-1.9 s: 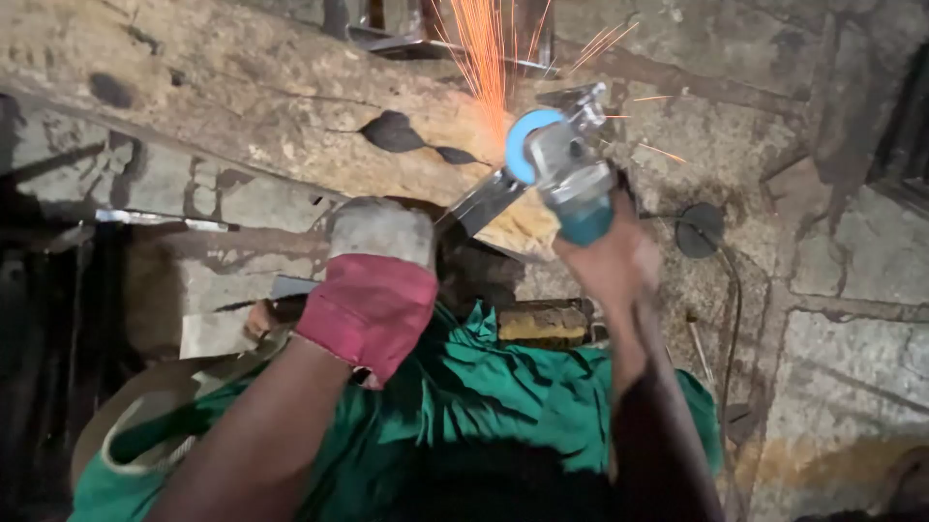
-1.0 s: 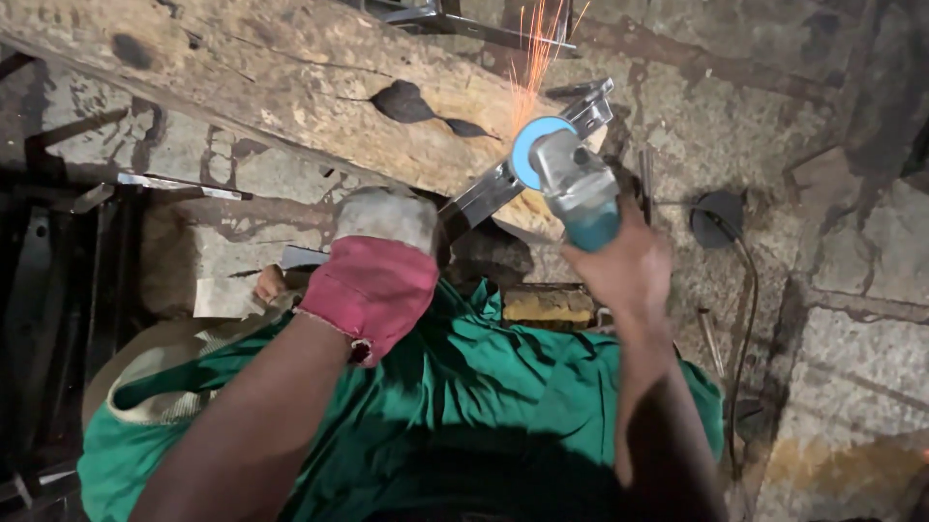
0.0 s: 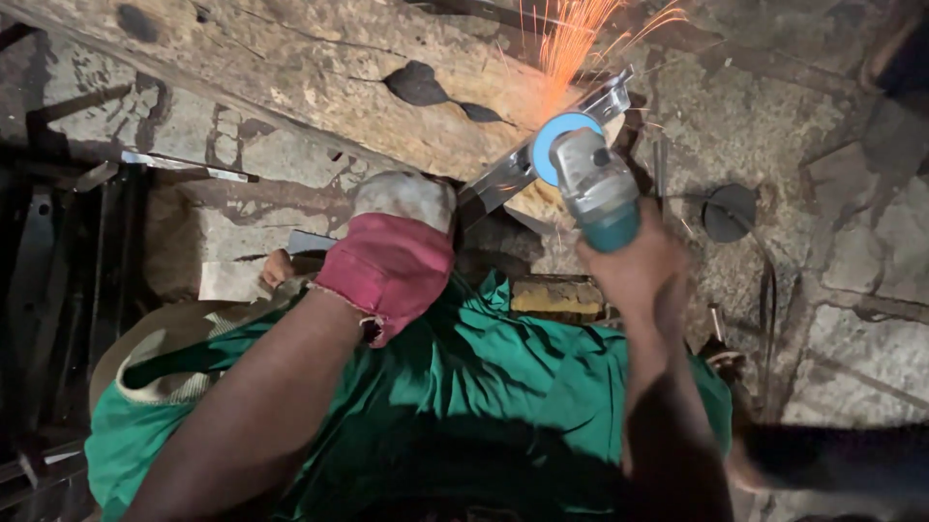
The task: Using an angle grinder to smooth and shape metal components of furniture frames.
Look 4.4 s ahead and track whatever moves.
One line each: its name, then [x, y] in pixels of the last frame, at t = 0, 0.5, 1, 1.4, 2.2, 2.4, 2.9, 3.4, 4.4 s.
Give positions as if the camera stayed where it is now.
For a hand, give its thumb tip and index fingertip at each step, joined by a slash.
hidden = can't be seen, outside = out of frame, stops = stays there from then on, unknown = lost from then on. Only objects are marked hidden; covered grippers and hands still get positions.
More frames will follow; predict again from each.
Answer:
angle grinder with blue disc: [598, 190] [593, 184] [592, 176] [572, 184] [721, 173] [689, 174] [637, 176] [653, 159] [693, 172]
U-shaped metal frame: [488, 190] [489, 185] [487, 188] [481, 190] [482, 151] [491, 149] [494, 166] [496, 159] [386, 128]
left hand: [414, 302]/[406, 311] [417, 277]/[422, 264] [380, 312]/[401, 294] [408, 253]/[408, 250] [400, 178]/[383, 190] [398, 168]/[382, 178] [412, 191]/[415, 167] [419, 197]/[422, 167] [288, 79]/[252, 80]
right hand: [581, 244]/[623, 208] [574, 238]/[630, 199] [573, 227]/[627, 182] [562, 244]/[611, 190] [674, 234]/[732, 212] [659, 236]/[718, 191] [616, 243]/[675, 192] [625, 216]/[685, 181] [659, 231]/[705, 188]

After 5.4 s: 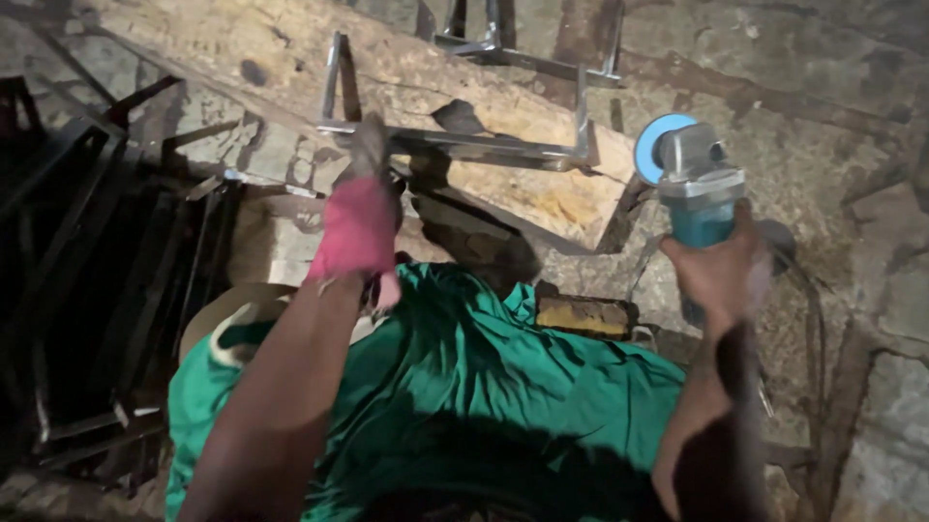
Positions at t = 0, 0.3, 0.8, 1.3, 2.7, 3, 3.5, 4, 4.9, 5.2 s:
angle grinder with blue disc: [701, 186] [709, 181] [682, 190] [608, 221] [610, 207] [647, 187] [583, 250] [653, 181] [677, 190] [663, 200]
U-shaped metal frame: [453, 142] [455, 136] [403, 157] [373, 141] [426, 153] [455, 171] [464, 159] [416, 145] [417, 202] [401, 220]
left hand: [383, 143]/[395, 152] [380, 126]/[391, 112] [360, 153]/[353, 149] [297, 56]/[314, 49] [376, 80]/[368, 86] [441, 90]/[424, 55] [497, 122]/[447, 57] [391, 55]/[361, 37] [437, 183]/[413, 165] [451, 245]/[437, 234]
right hand: [663, 241]/[729, 202] [670, 240]/[727, 206] [651, 248]/[699, 213] [605, 276]/[646, 228] [605, 261]/[647, 218] [632, 248]/[690, 196] [589, 301]/[629, 243] [636, 234]/[688, 201] [651, 244]/[700, 219] [638, 257]/[690, 219]

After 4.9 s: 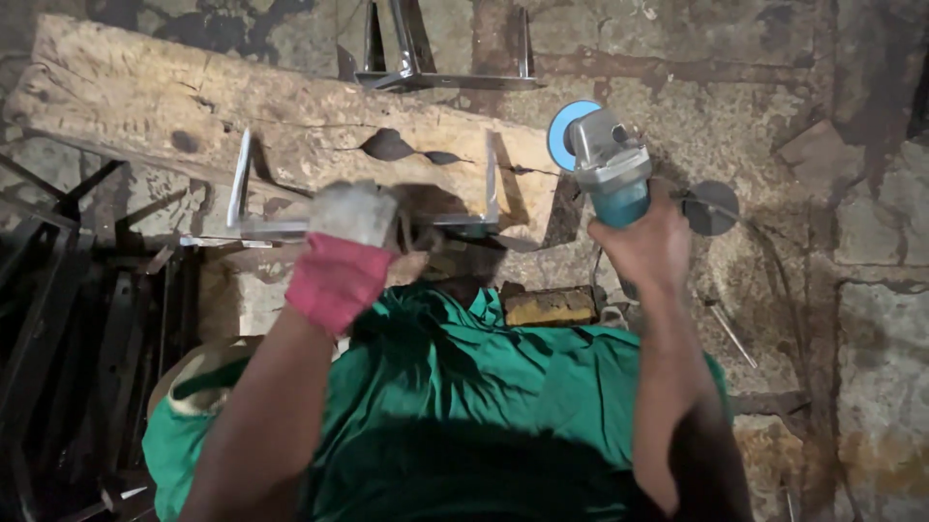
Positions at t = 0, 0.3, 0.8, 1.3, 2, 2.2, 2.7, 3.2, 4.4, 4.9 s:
angle grinder with blue disc: [611, 168] [600, 179] [531, 201] [567, 172] [556, 191] [541, 212] [546, 205] [566, 180] [545, 197] [543, 185]
U-shaped metal frame: [369, 225] [353, 244] [348, 240] [334, 259] [367, 239] [365, 236] [365, 233] [374, 219] [381, 224] [383, 219]
left hand: [384, 203]/[359, 191] [405, 259]/[391, 251] [399, 239]/[390, 232] [360, 259]/[345, 247] [393, 245]/[379, 238] [383, 245]/[380, 239] [385, 237]/[368, 224] [383, 230]/[376, 223] [394, 204]/[372, 211] [397, 215]/[378, 214]
right hand: [597, 223]/[639, 191] [588, 238]/[631, 193] [536, 258]/[567, 205] [560, 228]/[604, 181] [553, 252]/[590, 204] [543, 270]/[569, 221] [542, 265]/[567, 220] [556, 235]/[597, 192] [554, 261]/[557, 230] [543, 249]/[549, 216]

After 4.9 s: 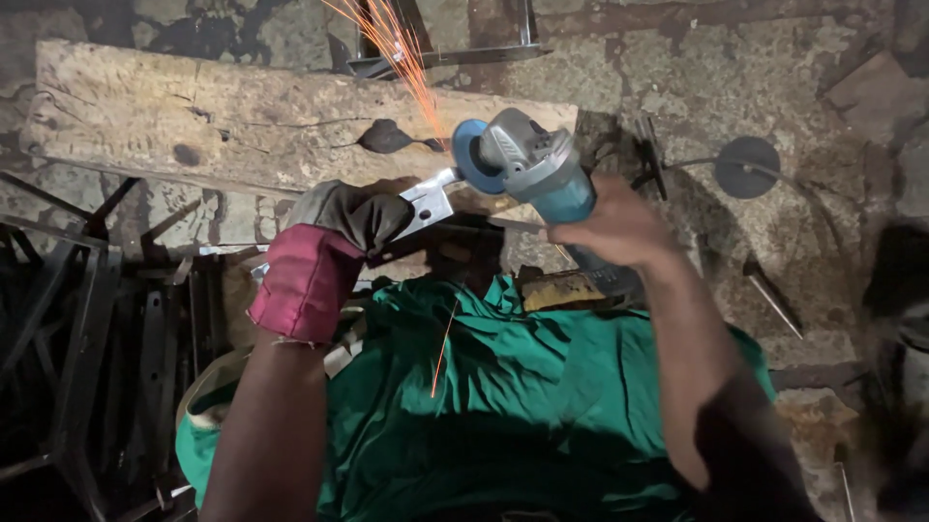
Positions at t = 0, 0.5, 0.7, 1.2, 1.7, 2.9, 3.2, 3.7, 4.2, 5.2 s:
angle grinder with blue disc: [546, 170] [557, 169] [559, 169] [561, 170] [557, 166] [541, 157] [513, 164] [509, 166] [511, 165] [516, 176]
U-shaped metal frame: [380, 225] [382, 219] [385, 220] [385, 223] [381, 220] [374, 188] [367, 186] [364, 187] [372, 181] [362, 181]
left hand: [393, 219]/[375, 219] [354, 247]/[343, 240] [380, 223]/[366, 214] [369, 231]/[357, 217] [354, 241]/[346, 252] [349, 202]/[348, 212] [350, 203]/[347, 211] [353, 191]/[354, 217] [356, 190]/[360, 206] [352, 189]/[352, 191]
right hand: [551, 240]/[557, 202] [561, 236]/[574, 191] [562, 235]/[576, 186] [570, 231]/[602, 173] [551, 236]/[562, 186] [537, 217]/[588, 159] [519, 208]/[552, 150] [513, 208]/[545, 143] [518, 206]/[546, 148] [518, 217]/[553, 164]

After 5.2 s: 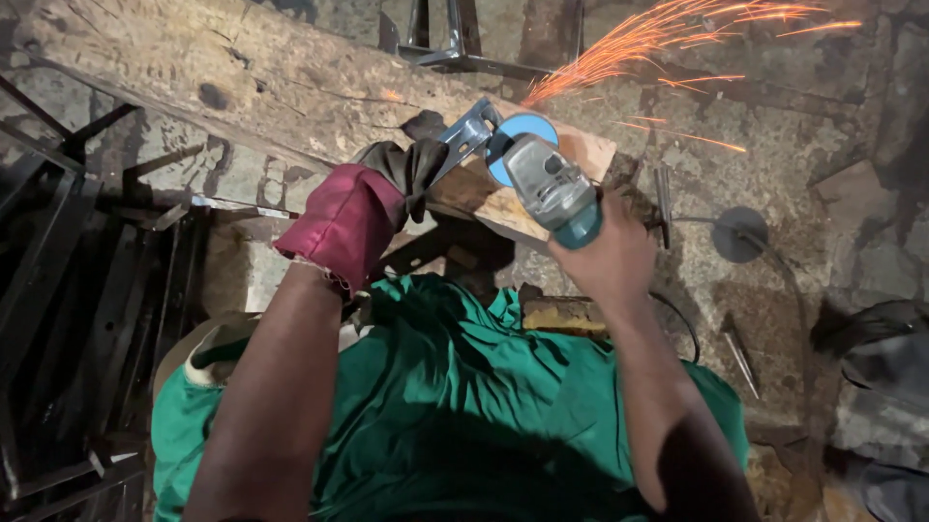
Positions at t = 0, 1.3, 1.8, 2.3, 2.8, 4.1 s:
angle grinder with blue disc: [560, 196] [612, 207] [590, 201] [580, 187] [576, 177] [680, 173]
U-shaped metal frame: [430, 168] [416, 148] [418, 146] [441, 156] [440, 154] [305, 130]
left hand: [424, 174]/[412, 175] [444, 172]/[410, 162] [446, 154]/[412, 156] [461, 173]/[430, 168] [457, 166]/[431, 160] [278, 54]/[306, 57]
right hand: [554, 234]/[598, 192] [599, 261]/[643, 222] [581, 255]/[626, 212] [573, 239]/[620, 201] [565, 225]/[613, 195] [644, 223]/[700, 191]

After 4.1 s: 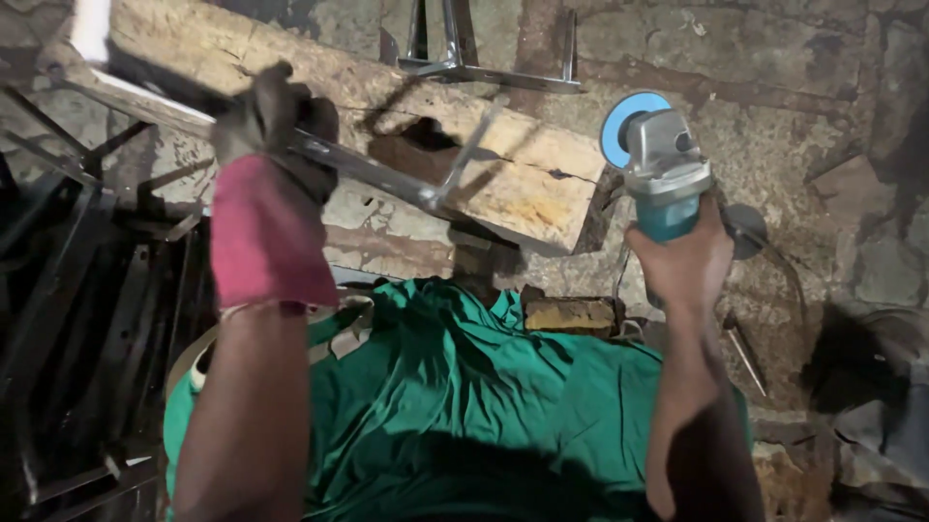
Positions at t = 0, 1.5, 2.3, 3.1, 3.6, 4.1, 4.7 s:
angle grinder with blue disc: [666, 177] [555, 197] [565, 208] [619, 192] [615, 186] [613, 185] [601, 213]
U-shaped metal frame: [298, 141] [378, 152] [379, 156] [414, 165] stops
left hand: [271, 69]/[298, 71] [412, 153]/[420, 125] [446, 173]/[454, 139] [457, 177]/[460, 150] [453, 173]/[435, 128] stops
right hand: [633, 226]/[688, 194] [555, 255]/[597, 195] [563, 269]/[604, 214] [607, 244]/[658, 196] [607, 245]/[652, 194] [607, 240]/[651, 190] [593, 270]/[639, 219]

